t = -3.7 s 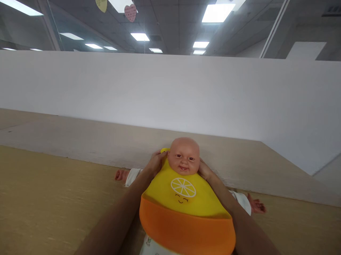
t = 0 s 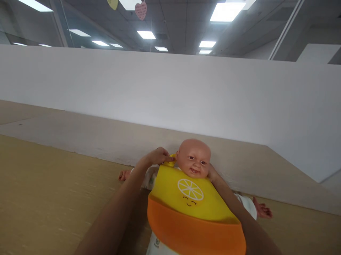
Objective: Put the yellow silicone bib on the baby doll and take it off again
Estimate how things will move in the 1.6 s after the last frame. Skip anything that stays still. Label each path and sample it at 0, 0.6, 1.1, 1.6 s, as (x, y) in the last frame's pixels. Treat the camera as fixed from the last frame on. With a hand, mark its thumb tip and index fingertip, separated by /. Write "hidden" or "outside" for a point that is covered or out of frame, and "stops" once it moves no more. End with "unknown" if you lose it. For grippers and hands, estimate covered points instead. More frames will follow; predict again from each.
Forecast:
left hand: (177, 163)/(166, 163) (176, 160)/(172, 161) stops

